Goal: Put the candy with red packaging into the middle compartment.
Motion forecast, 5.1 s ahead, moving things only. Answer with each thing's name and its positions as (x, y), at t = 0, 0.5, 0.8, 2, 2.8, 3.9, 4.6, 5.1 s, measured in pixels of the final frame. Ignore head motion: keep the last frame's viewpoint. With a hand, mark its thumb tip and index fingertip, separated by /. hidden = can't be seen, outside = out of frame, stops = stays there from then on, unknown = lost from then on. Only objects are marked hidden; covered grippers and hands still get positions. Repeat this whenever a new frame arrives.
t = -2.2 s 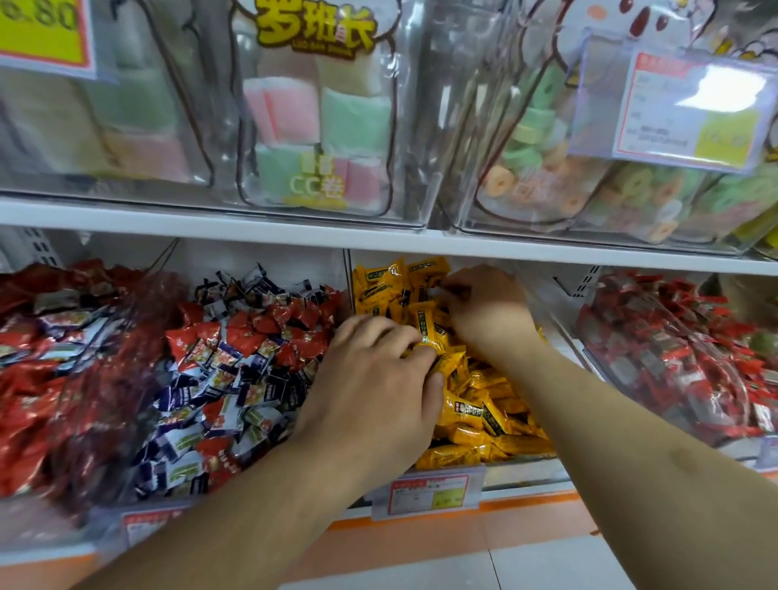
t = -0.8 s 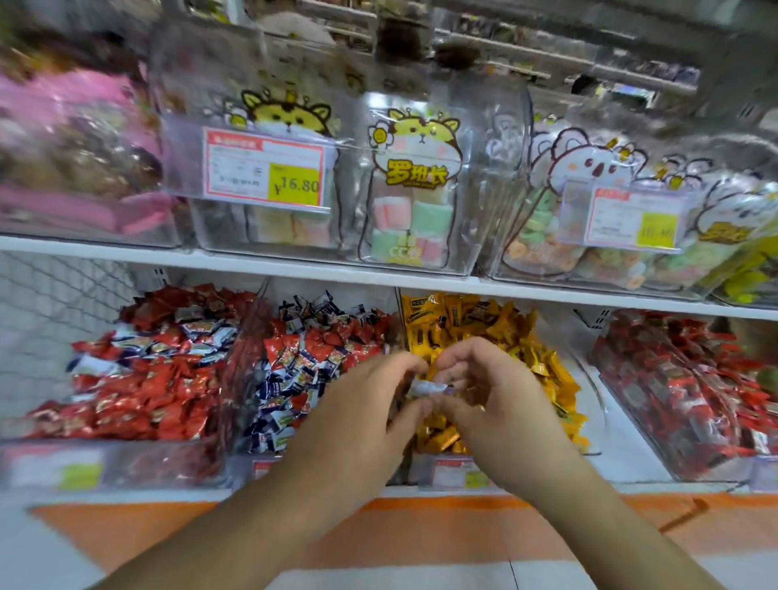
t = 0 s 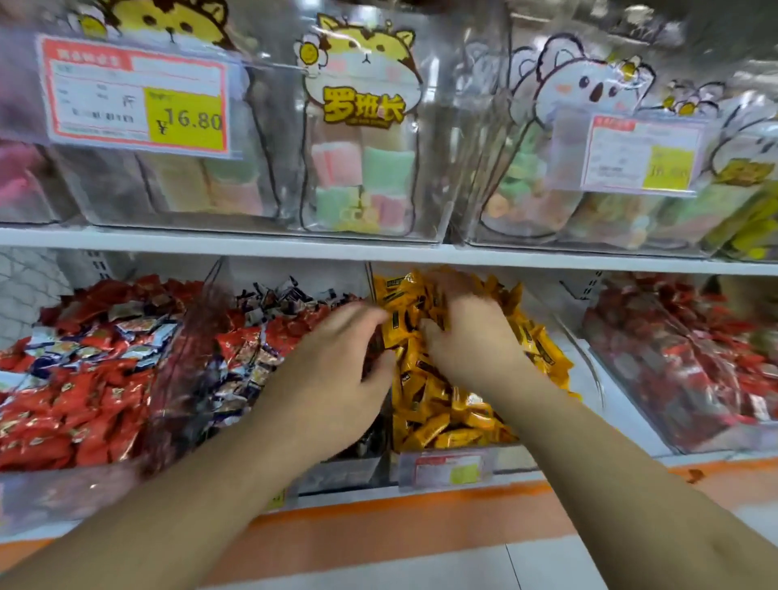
left hand: (399, 344)/(395, 303) (423, 333)/(408, 297) (421, 336)/(406, 304) (395, 375)/(406, 351) (462, 342)/(454, 308) (459, 324)/(450, 287) (339, 360)/(338, 336) (454, 315)/(444, 296)
right hand: (428, 321)/(430, 276) (434, 298)/(427, 302) (477, 291)/(467, 295) (519, 381)/(506, 356) (459, 341)/(445, 314) (472, 300)/(477, 288) (439, 382)/(446, 339) (476, 289)/(473, 277)

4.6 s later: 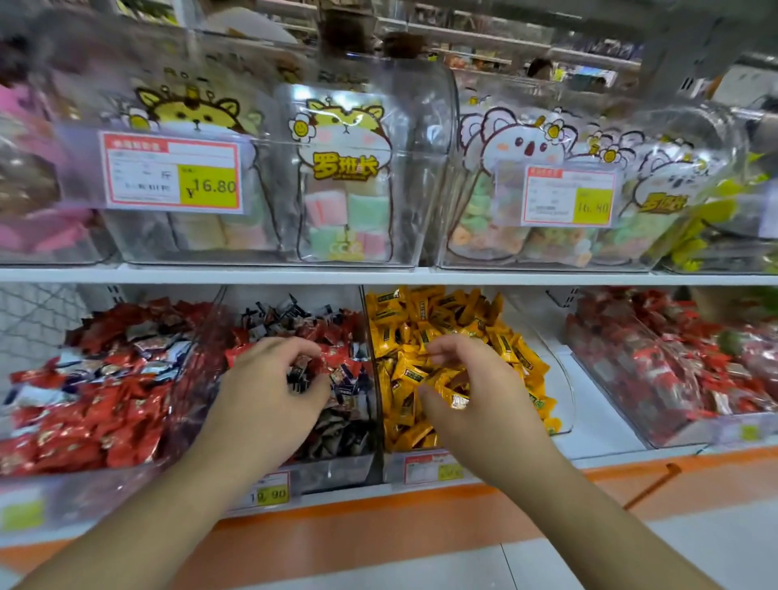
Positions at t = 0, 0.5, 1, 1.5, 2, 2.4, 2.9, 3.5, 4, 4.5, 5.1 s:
left hand: (331, 370)/(330, 348) (435, 326)/(428, 309) (434, 333)/(423, 320) (433, 327)/(423, 305) (352, 365)/(341, 361) (399, 350)/(388, 312) (399, 361)/(384, 321) (392, 366)/(387, 325) (394, 365)/(385, 324) (393, 372)/(389, 356) (403, 393)/(404, 346)
right hand: (419, 387)/(425, 349) (458, 301)/(455, 290) (464, 314)/(455, 308) (466, 302)/(468, 303) (427, 362)/(414, 359) (389, 333)/(388, 295) (420, 346)/(422, 329) (423, 344)/(411, 324) (411, 353)/(407, 357) (409, 351)/(401, 357) (404, 412)/(397, 364)

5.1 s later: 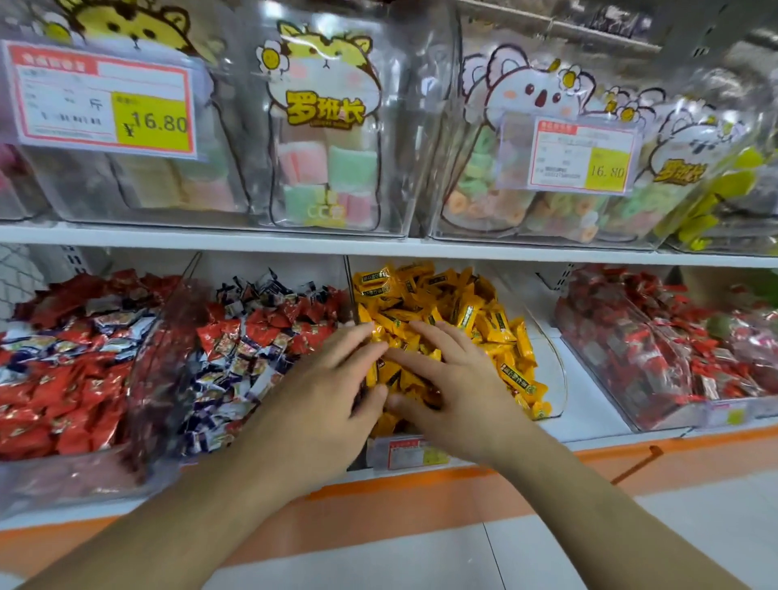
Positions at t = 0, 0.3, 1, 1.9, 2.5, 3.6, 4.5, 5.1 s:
left hand: (389, 376)/(391, 326) (388, 384)/(389, 334) (389, 387)/(390, 325) (386, 389)/(373, 313) stops
right hand: (390, 396)/(384, 346) (413, 360)/(412, 331) (431, 333)/(424, 305) (443, 343)/(433, 332) (411, 388)/(392, 363) (398, 377)/(394, 367) (389, 420)/(381, 399) (442, 334)/(448, 309)

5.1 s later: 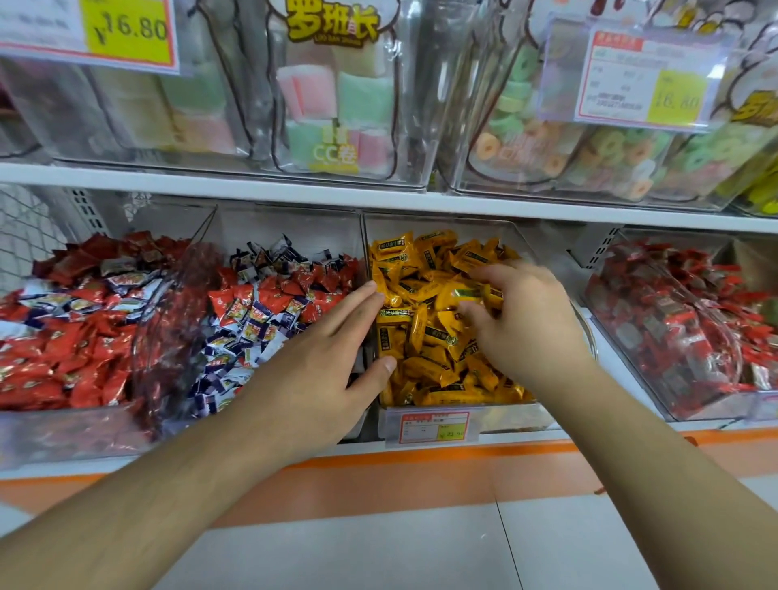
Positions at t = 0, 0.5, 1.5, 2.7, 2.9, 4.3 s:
left hand: (398, 356)/(388, 278) (396, 356)/(384, 276) (393, 351)/(378, 270) (393, 352)/(377, 274) (394, 352)/(377, 272) (384, 351)/(400, 298)
right hand: (463, 304)/(470, 278) (435, 399)/(421, 392) (422, 393)/(396, 402) (423, 386)/(393, 400) (425, 393)/(398, 391) (414, 373)/(397, 368)

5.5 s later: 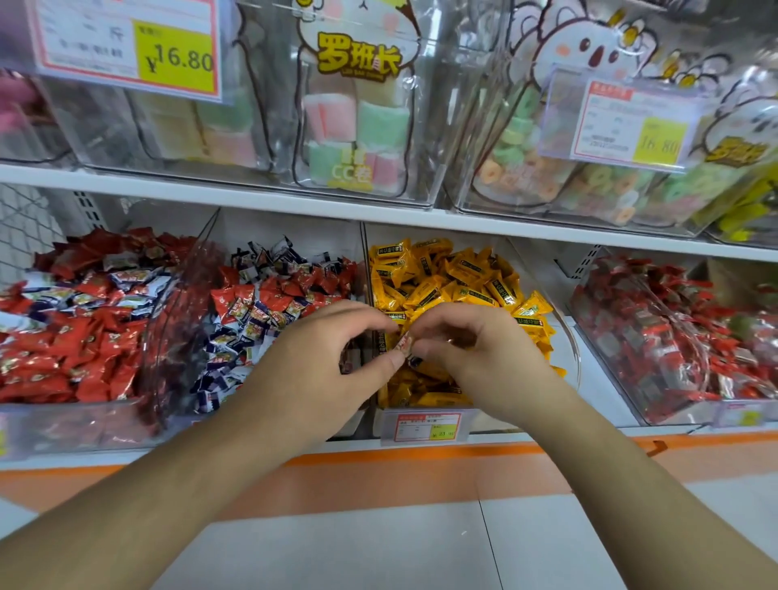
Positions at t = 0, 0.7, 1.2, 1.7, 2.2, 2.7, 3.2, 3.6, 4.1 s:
left hand: (399, 352)/(405, 325) (380, 341)/(391, 282) (389, 351)/(399, 299) (389, 351)/(398, 296) (407, 346)/(430, 296) (539, 357)/(535, 319) (483, 320)/(472, 295) (479, 304)/(465, 260) (538, 360)/(533, 328)
right hand: (414, 345)/(407, 345) (392, 347)/(380, 306) (427, 339)/(426, 299) (431, 323)/(438, 282) (553, 282)/(534, 258) (573, 337)/(561, 301) stops

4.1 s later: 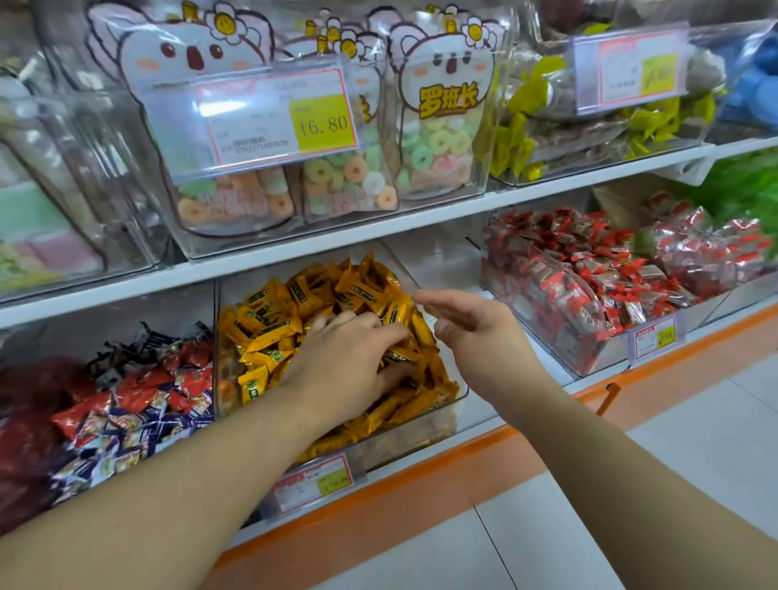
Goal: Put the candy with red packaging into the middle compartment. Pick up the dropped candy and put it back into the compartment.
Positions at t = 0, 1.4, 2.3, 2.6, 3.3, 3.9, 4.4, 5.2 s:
left hand: (418, 363)/(411, 330) (367, 568)/(369, 534) outside outside (398, 358)/(393, 312) (423, 357)/(413, 338) (361, 330)/(349, 316) (384, 360)/(364, 298)
right hand: (445, 323)/(415, 294) (372, 502)/(346, 514) outside outside (452, 331)/(438, 313) (454, 331)/(436, 326) (455, 333)/(436, 325) (451, 337)/(432, 328)

